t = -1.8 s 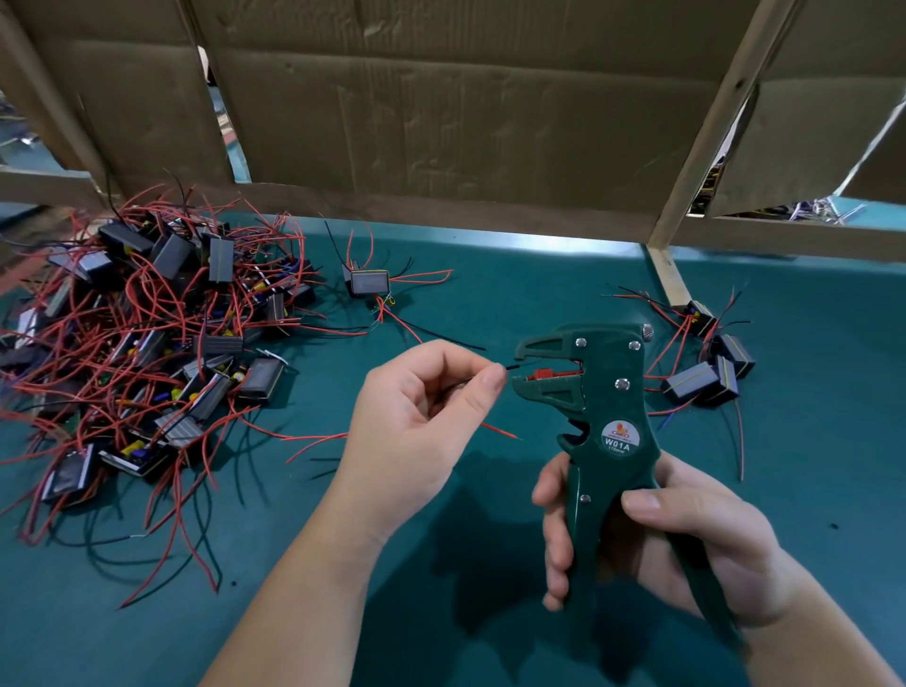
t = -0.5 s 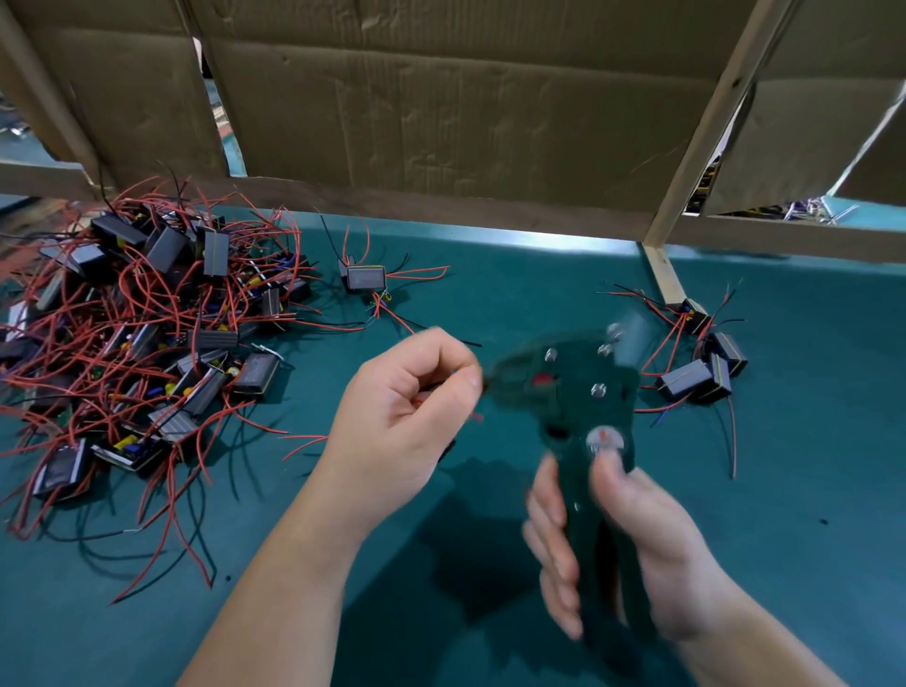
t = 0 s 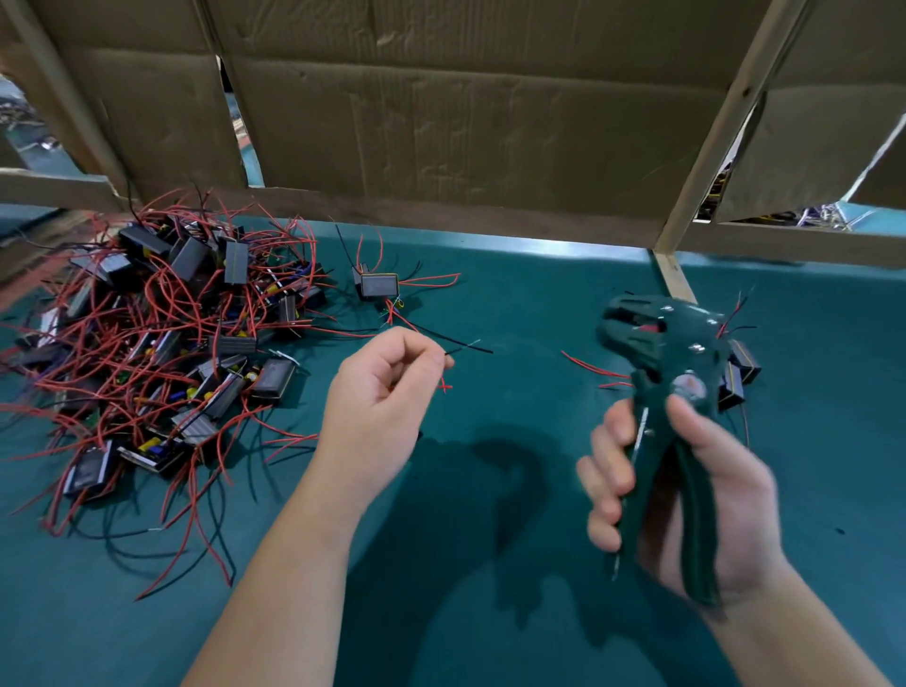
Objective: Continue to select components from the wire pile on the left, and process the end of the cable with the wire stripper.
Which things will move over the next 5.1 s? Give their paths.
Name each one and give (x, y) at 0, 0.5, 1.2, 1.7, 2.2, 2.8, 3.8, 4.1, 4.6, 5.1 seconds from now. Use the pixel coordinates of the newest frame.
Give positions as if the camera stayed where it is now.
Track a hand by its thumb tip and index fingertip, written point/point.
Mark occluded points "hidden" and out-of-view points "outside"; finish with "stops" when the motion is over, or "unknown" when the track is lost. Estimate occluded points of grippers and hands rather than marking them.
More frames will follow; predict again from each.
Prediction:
green wire stripper: (677, 394) (612, 430) (603, 443) (611, 443) (606, 444) (604, 430) (598, 403) (688, 366) (661, 380) (637, 393)
black wired module: (447, 445) (437, 440) (467, 445) (471, 446) hidden hidden (552, 380) (657, 377) hidden hidden
left hand: (443, 353)/(456, 372) (457, 347)/(438, 352) (505, 366)/(506, 379) (515, 378)/(514, 380) (503, 377)/(510, 375) (490, 377)/(496, 380) (386, 329)/(467, 302) (376, 324)/(435, 299) (334, 337)/(326, 278) (244, 304)/(263, 306)
right hand: (664, 415)/(616, 445) (602, 476)/(524, 470) (597, 487)/(519, 484) (595, 490)/(543, 506) (582, 481)/(542, 509) (589, 455)/(555, 494) (564, 463)/(520, 415) (647, 390)/(624, 362) (629, 422)/(589, 393) (609, 436)/(568, 405)

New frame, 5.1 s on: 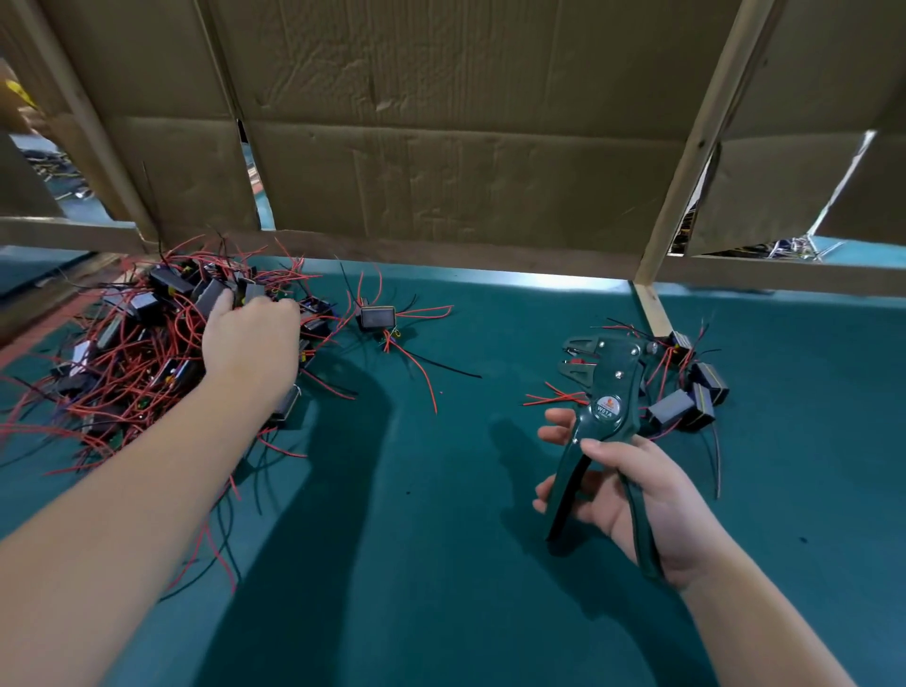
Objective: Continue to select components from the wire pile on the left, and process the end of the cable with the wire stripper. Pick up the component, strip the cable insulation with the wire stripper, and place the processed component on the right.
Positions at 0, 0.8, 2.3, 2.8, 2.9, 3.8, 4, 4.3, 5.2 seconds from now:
small wired circuit board with yellow part: hidden (276, 230) (359, 249) (428, 304) stops
black wired module: hidden hidden hidden hidden hidden (327, 301) (353, 323) (421, 368) (497, 450)
left hand: (255, 335)/(272, 337) (207, 218)/(181, 187) (313, 236)/(327, 216) (280, 281)/(282, 242) (318, 336)/(302, 325) (325, 218)/(339, 258) (368, 257)/(382, 284) (426, 306)/(449, 317) (366, 393)/(289, 358)
right hand: (580, 450)/(545, 423) (583, 451)/(541, 423) (598, 444)/(536, 418) (602, 459)/(529, 423) (599, 458)/(526, 423) (593, 460)/(521, 427) (593, 460)/(519, 427) (615, 450)/(532, 415) (577, 455)/(507, 405)

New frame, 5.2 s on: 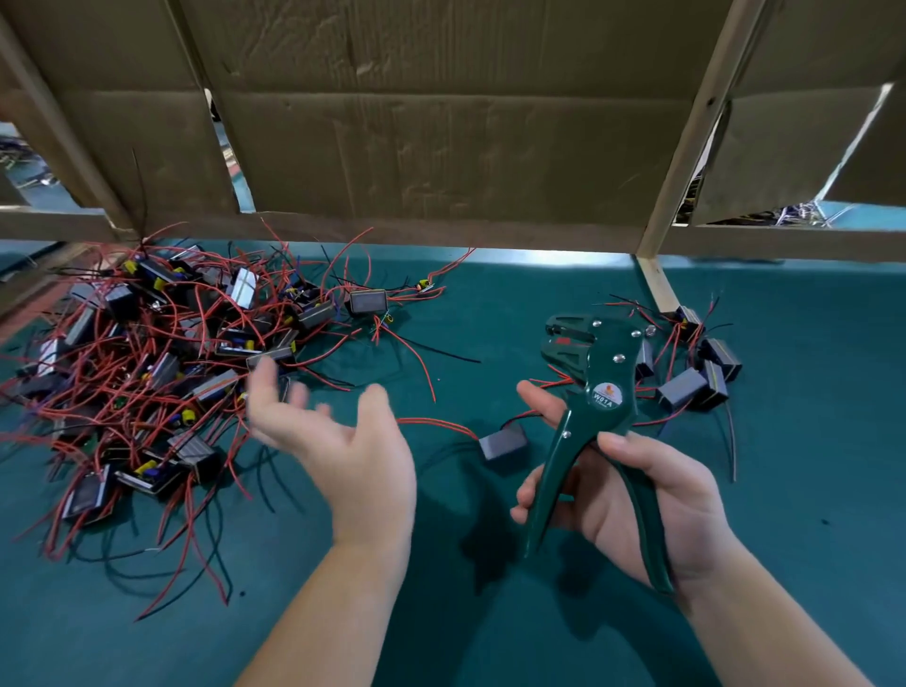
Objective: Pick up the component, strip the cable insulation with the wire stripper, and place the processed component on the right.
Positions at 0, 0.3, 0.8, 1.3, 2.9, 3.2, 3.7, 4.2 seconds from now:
green wire stripper: (602, 399) (581, 415) (610, 408) (605, 408) hidden hidden hidden hidden
black wired module: (503, 443) (494, 443) (482, 442) (472, 442) hidden hidden hidden hidden
left hand: (358, 385)/(270, 350) (515, 396)/(502, 350) (501, 436)/(516, 393) (488, 453)/(501, 421) unknown
right hand: (594, 449)/(511, 392) (564, 466)/(495, 408) (587, 460)/(521, 410) (586, 463)/(517, 406) unknown

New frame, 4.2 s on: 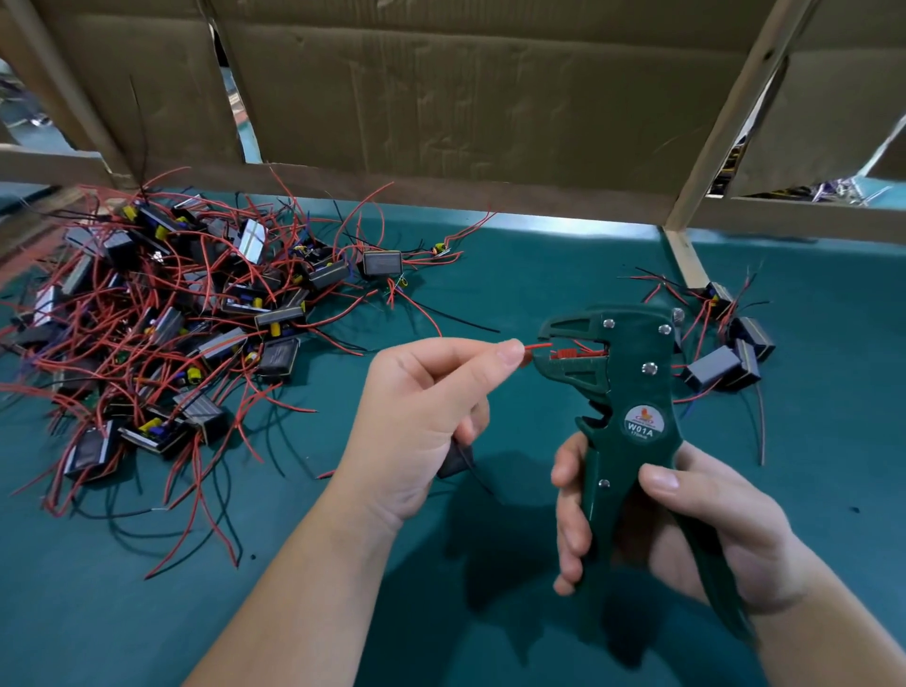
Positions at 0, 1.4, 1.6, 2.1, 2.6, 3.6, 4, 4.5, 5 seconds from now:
green wire stripper: hidden (636, 425) (638, 426) (622, 428) (617, 431) (637, 413) (641, 413) (615, 415) (607, 426)
black wired module: hidden hidden hidden (459, 454) (459, 454) (443, 417) (453, 420) (466, 424) (474, 432)

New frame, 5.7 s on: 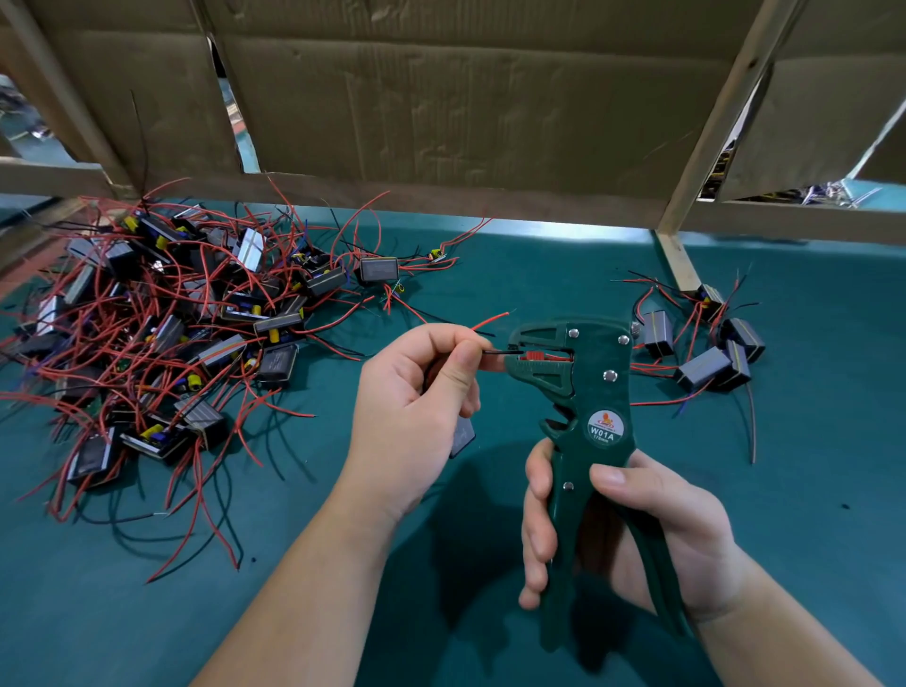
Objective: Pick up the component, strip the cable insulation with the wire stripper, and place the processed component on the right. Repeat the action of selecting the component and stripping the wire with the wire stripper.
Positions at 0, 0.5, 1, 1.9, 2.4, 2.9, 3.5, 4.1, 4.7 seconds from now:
green wire stripper: (597, 428) (595, 419) (662, 382) (629, 377) (719, 347) (659, 349) (706, 345) (667, 351) (670, 357)
black wired module: (462, 435) (457, 433) (484, 405) (537, 351) (646, 321) hidden hidden (702, 350) (702, 350)
left hand: (480, 340)/(488, 351) (474, 342)/(489, 359) (422, 330)/(432, 342) (509, 388)/(466, 293) (476, 393)/(502, 334) (442, 322)/(436, 316) (620, 373)/(615, 362) (271, 333)/(263, 326) (495, 296)/(490, 276)
right hand: (580, 475)/(530, 484) (565, 438)/(538, 490) (633, 399)/(601, 425) (615, 436)/(523, 387) (673, 391)/(629, 336) (622, 380)/(580, 340) (684, 381)/(601, 331) (640, 386)/(574, 344) (652, 392)/(577, 353)

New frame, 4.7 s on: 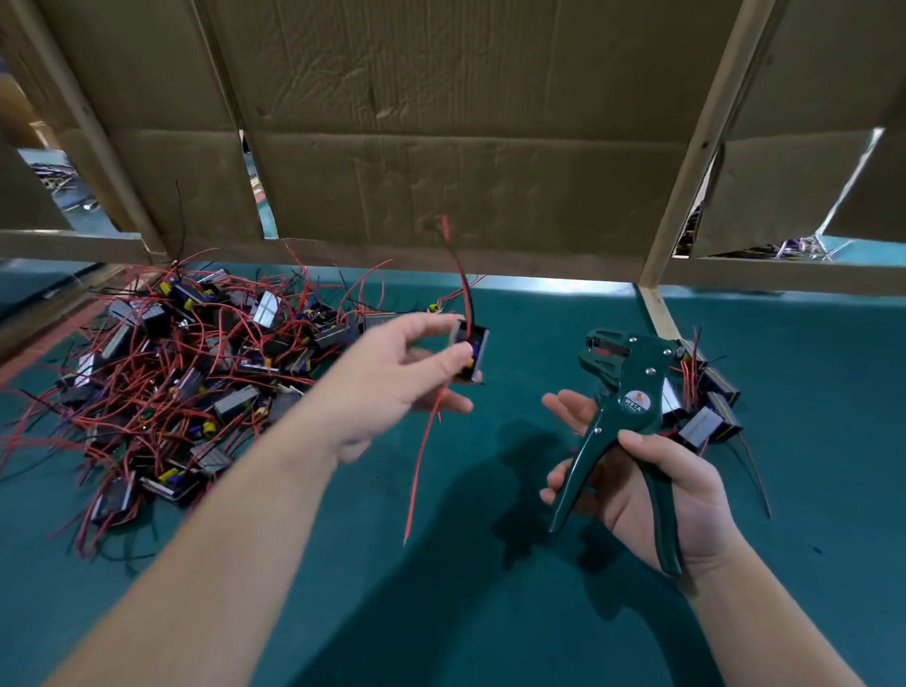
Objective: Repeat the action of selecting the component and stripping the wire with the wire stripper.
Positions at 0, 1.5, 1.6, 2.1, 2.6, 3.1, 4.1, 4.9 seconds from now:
green wire stripper: (631, 405) (611, 413) (604, 417) (623, 414) (623, 411) (634, 411) (628, 417) (625, 416)
black wired module: (469, 353) hidden hidden (455, 376) (457, 391) (404, 310) stops
black wired module: (285, 407) (285, 407) (285, 407) (285, 407) (285, 407) (301, 382) (332, 334) (500, 435)
left hand: (472, 353)/(471, 334) (486, 446)/(520, 424) (496, 419)/(527, 424) (452, 417)/(493, 409) (481, 435)/(500, 431) (364, 346)/(369, 323) (340, 343)/(320, 301) (490, 442)/(490, 384)
right hand: (615, 437)/(552, 402) (597, 454)/(533, 426) (590, 456)/(527, 432) (620, 456)/(542, 427) (628, 455)/(544, 424) (637, 457)/(551, 424) (630, 467)/(543, 428) (628, 456)/(538, 420)

